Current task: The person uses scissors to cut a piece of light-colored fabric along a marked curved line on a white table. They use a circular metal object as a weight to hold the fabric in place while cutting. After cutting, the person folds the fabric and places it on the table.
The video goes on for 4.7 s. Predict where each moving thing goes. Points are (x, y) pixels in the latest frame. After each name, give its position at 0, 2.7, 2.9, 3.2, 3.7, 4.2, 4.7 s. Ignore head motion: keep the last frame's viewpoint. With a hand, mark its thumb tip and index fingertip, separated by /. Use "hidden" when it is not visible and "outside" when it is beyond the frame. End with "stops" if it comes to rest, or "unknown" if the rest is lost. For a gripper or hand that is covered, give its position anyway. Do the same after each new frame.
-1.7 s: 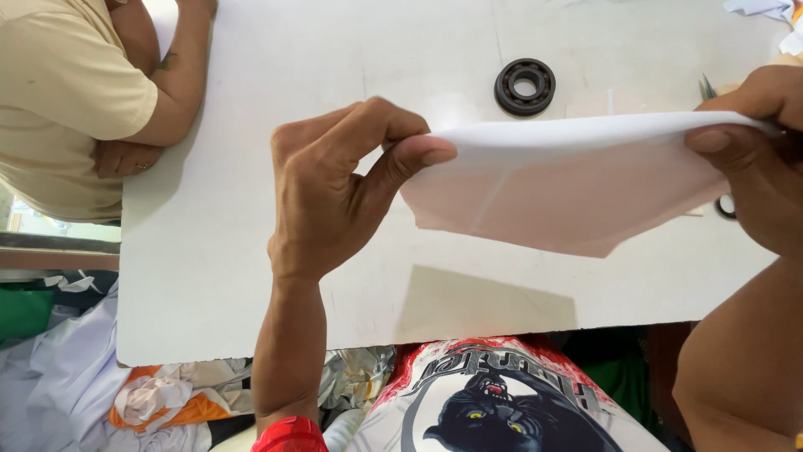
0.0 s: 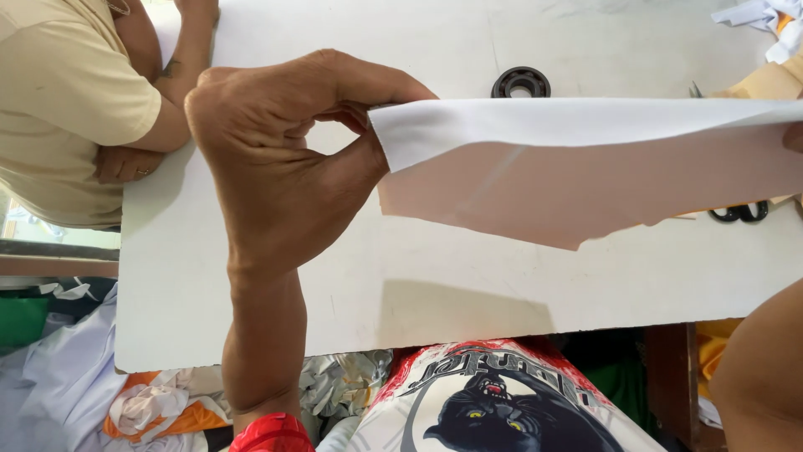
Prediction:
rectangular peach fabric with white band: (577, 169) (491, 252) (490, 252) (434, 254) (423, 191) (415, 196) (415, 196)
left hand: (391, 117)/(419, 103) (237, 260)/(282, 256) (296, 249)/(304, 245) (346, 195)/(352, 188) (351, 108)/(342, 116) (370, 178)/(361, 168) (363, 246)/(342, 234)

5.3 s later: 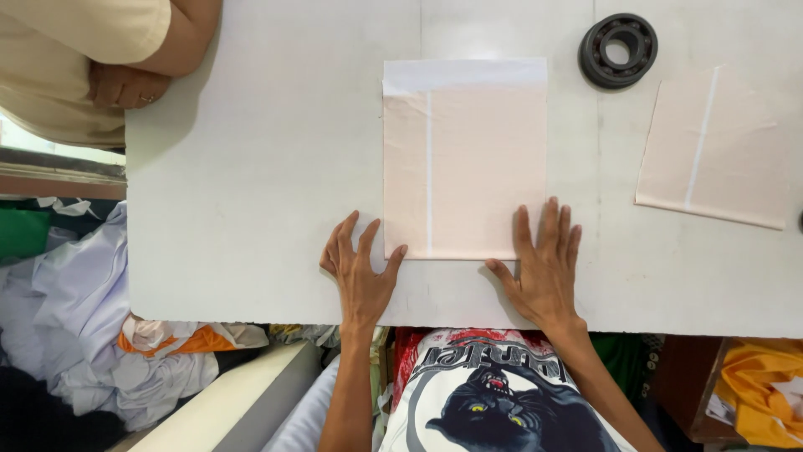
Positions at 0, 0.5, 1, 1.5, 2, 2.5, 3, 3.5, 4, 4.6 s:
curved peach fabric piece: (713, 151) (713, 151) (713, 151) (713, 151) (713, 151) (713, 151) (713, 151) (713, 151) (710, 198) (687, 244)
black metal ring bearing: (617, 50) (617, 50) (617, 50) (617, 50) (617, 50) (617, 22) (636, 29) (658, 38) (683, 48) hidden
left hand: (405, 244)/(378, 225) (391, 93)/(375, 94) (397, 161)/(372, 142) (392, 243)/(360, 211) (333, 230)/(314, 219) (330, 225)/(311, 217) (340, 216)/(331, 213) (649, 227)/(663, 211) (653, 257)/(651, 242) (634, 334)/(643, 294)
right hand: (484, 261)/(518, 206) (514, 282)/(527, 234) (520, 288)/(527, 248) (524, 292)/(533, 253) (574, 125)/(601, 75) (595, 38)/(617, 2) (631, 272)/(652, 301) (733, 251)/(771, 232) (727, 284)/(746, 271) (710, 344)/(730, 310)

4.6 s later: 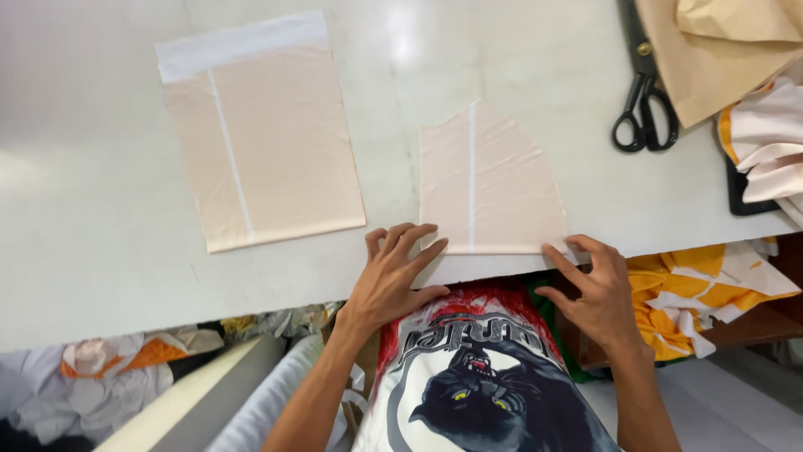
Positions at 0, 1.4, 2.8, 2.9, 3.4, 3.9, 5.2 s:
curved peach fabric piece: (487, 186) (424, 359) (220, 154) (224, 163) (233, 176) (237, 174) (233, 165)
left hand: (450, 286)/(448, 245) (322, 382)/(326, 377) (189, 225)/(185, 220) (196, 234)/(193, 228) (201, 250)/(196, 246) (158, 159)/(154, 153) (172, 127)/(166, 131)
right hand: (538, 282)/(547, 246) (526, 353)/(517, 345) (312, 205)/(301, 204) (316, 211)/(304, 209) (329, 228)/(315, 227) (279, 139)/(274, 133) (250, 103)/(253, 105)

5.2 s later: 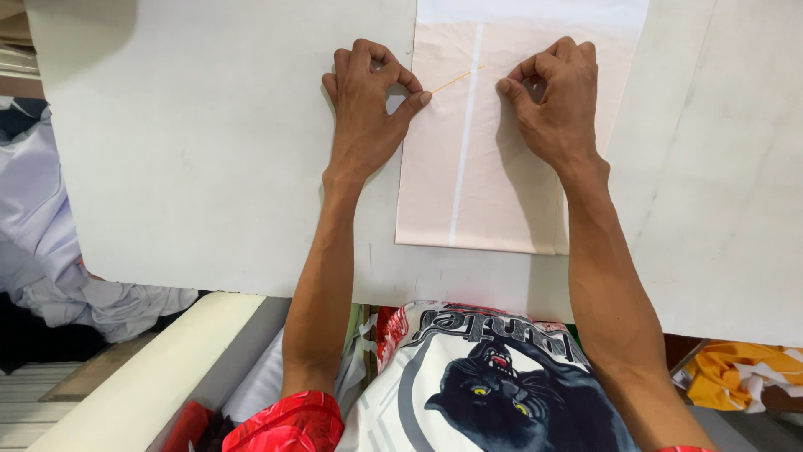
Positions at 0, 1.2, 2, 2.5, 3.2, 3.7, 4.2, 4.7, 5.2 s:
curved peach fabric piece: (477, 161) (474, 172) (478, 183) (481, 163) (478, 165) stops
left hand: (429, 96)/(419, 98) (383, 221)/(377, 217) (389, 163)/(385, 162) (410, 102)/(409, 101) (419, 104)/(414, 100) (418, 101)/(414, 103) stops
right hand: (503, 82)/(512, 88) (556, 258)/(566, 245) (566, 179)/(570, 180) (516, 96)/(524, 101) (515, 97)/(522, 101) (518, 92)/(526, 98) stops

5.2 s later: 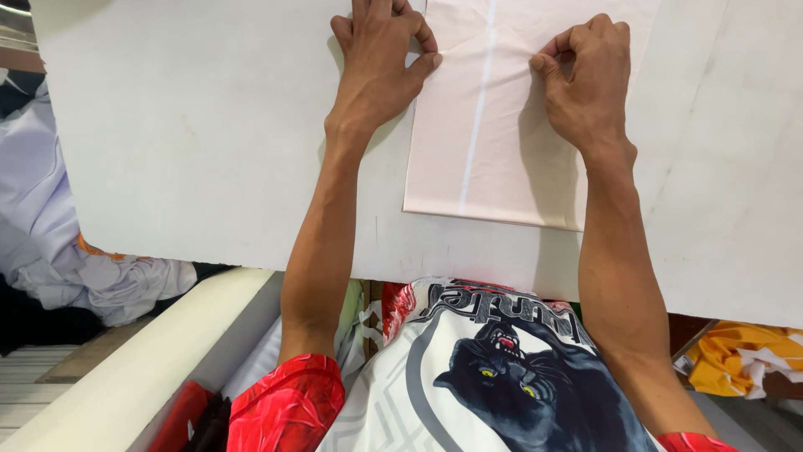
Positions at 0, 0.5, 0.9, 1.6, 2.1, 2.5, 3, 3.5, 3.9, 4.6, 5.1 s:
left hand: (433, 62)/(428, 62) (432, 61)/(428, 61) (431, 66)/(428, 63) (434, 59)/(431, 57) (439, 57)/(434, 59) (436, 57)/(432, 60) (427, 80)/(426, 74) (421, 208)/(421, 203) (421, 212)/(421, 208) (415, 210)/(415, 209) (415, 214)/(411, 209)
right hand: (537, 56)/(546, 62) (536, 59)/(547, 59) (580, 154)/(592, 156) (580, 212)/(588, 213) (558, 216)/(569, 221) (563, 218)/(569, 223) (559, 222)/(571, 217) (555, 221)/(554, 219) (554, 220)/(553, 218) (554, 223)/(552, 220) (551, 228)/(553, 225)

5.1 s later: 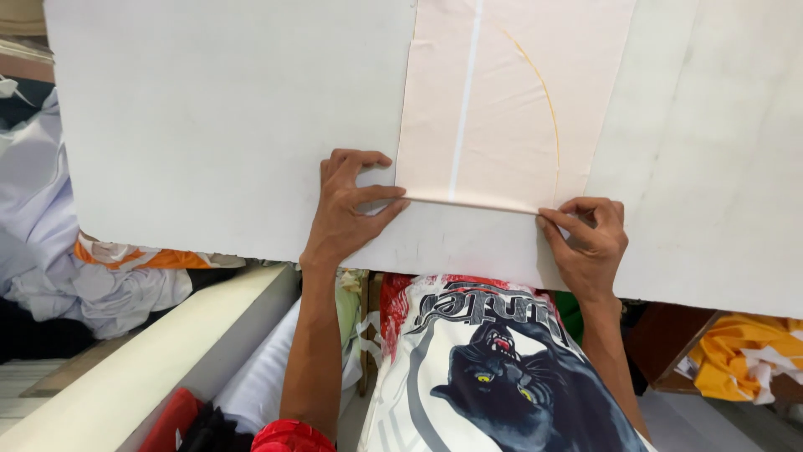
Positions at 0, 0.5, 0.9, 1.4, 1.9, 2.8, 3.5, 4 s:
black tailor scissors: hidden hidden outside outside outside (600, 322) (549, 298) (544, 289)
left hand: (407, 199)/(403, 193) (391, 168)/(384, 174) (370, 157)/(363, 166) (337, 211)/(350, 211) (324, 209)/(338, 235) (531, 188)/(528, 146) (528, 189)/(530, 143) (532, 189)/(533, 138)
right hand: (542, 215)/(543, 211) (571, 218)/(577, 211) outside outside outside (594, 396)/(601, 336) (532, 353)/(550, 311) (523, 344)/(548, 306)

